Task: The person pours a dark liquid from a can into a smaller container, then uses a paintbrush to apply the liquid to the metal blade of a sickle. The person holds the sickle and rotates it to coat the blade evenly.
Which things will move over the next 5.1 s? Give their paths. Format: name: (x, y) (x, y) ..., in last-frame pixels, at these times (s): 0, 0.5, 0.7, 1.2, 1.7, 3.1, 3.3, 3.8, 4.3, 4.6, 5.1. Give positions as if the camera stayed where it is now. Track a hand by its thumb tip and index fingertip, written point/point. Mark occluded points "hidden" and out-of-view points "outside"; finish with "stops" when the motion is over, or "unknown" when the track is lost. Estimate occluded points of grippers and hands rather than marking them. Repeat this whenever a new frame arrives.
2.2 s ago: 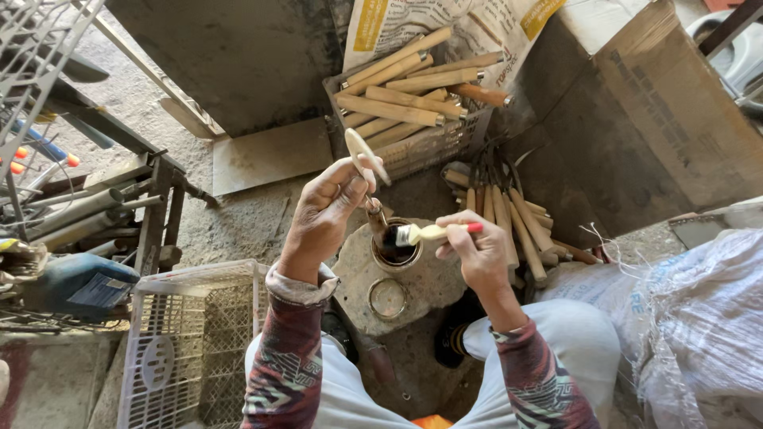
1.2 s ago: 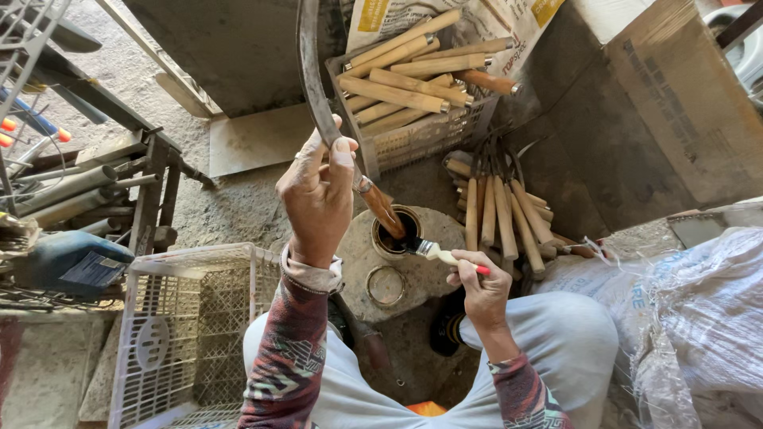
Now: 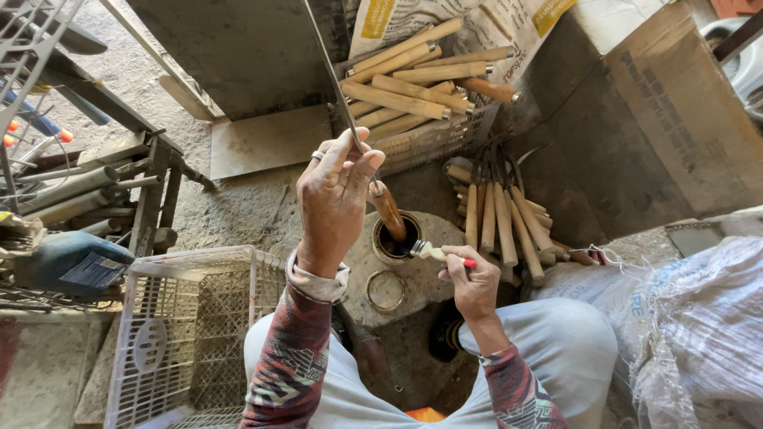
sickle with varnished wooden handle: (367, 169) (370, 173) (376, 175) (377, 177) (375, 177) (371, 183) (369, 180) (367, 187) (363, 190) (348, 183) (158, 233)
paintbrush with red-tipped handle: (439, 254) (439, 238) (443, 225) (439, 251) (454, 240) (458, 262) (446, 273) (439, 290) (435, 293) (420, 275) (420, 275)
left hand: (379, 156)/(366, 128) (378, 155)/(365, 131) (386, 157)/(371, 134) (390, 156)/(373, 136) (390, 157)/(372, 140) (386, 164)/(364, 140) (383, 163)/(361, 139) (374, 169)/(359, 145) (374, 175)/(359, 154) (369, 165)/(351, 152) (168, 226)/(163, 205)
right hand: (451, 254)/(442, 250) (459, 242)/(447, 234) (472, 232)/(457, 220) (458, 248)/(447, 241) (499, 251)/(483, 236) (494, 265)/(481, 258) (482, 271)/(470, 268) (466, 278)/(459, 279) (463, 290)/(459, 293) (450, 297)/(452, 308) (323, 313)/(313, 314)

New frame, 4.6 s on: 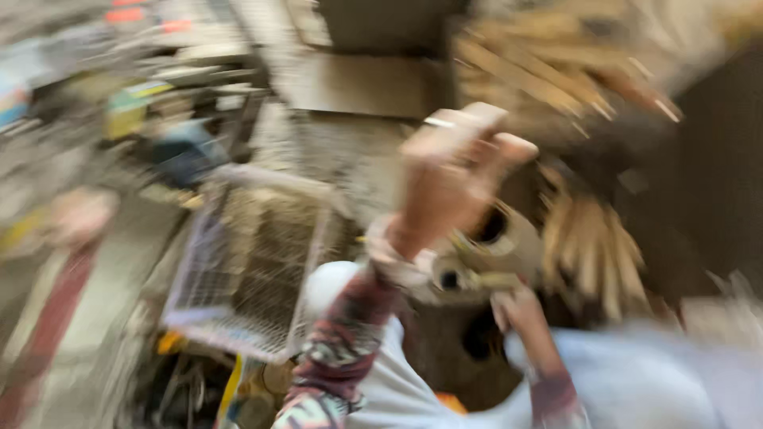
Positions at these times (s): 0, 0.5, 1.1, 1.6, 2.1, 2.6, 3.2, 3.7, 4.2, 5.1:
sickle with varnished wooden handle: (489, 161) (279, 156) (131, 280) (129, 332) (129, 330) (130, 325) (140, 320) (147, 322) (141, 328) (188, 327)
left hand: (526, 148)/(506, 126) (293, 152)/(292, 127) (133, 283)/(140, 270) (118, 329)/(125, 324) (121, 328)/(125, 321) (122, 321)/(142, 323) (135, 318)/(139, 313) (144, 319)/(141, 315) (140, 323)/(128, 324) (161, 355)/(170, 340)
right hand: (493, 294)/(491, 306) (386, 278)/(375, 275) (302, 303)/(287, 297) (286, 301)/(277, 292) (277, 292)/(266, 281) (197, 390)/(195, 389) (231, 396)/(231, 391) (232, 402)/(232, 394) (233, 404)/(228, 396) (209, 334)/(205, 337)

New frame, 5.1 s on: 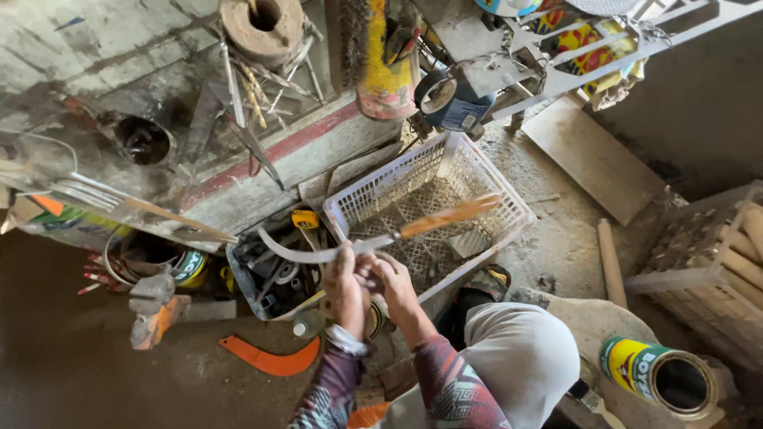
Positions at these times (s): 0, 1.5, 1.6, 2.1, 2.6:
sickle with varnished wooden handle: (370, 244) (326, 309) (332, 306) (306, 297) (304, 262)
left hand: (344, 248)/(352, 242) (333, 331)/(329, 305) (329, 330)/(327, 303) (323, 299)/(318, 277) (341, 259)/(337, 245)
right hand: (376, 263)/(366, 260) (340, 323)/(345, 323) (332, 325)/(333, 320) (310, 313)/(313, 300) (363, 269)/(355, 240)

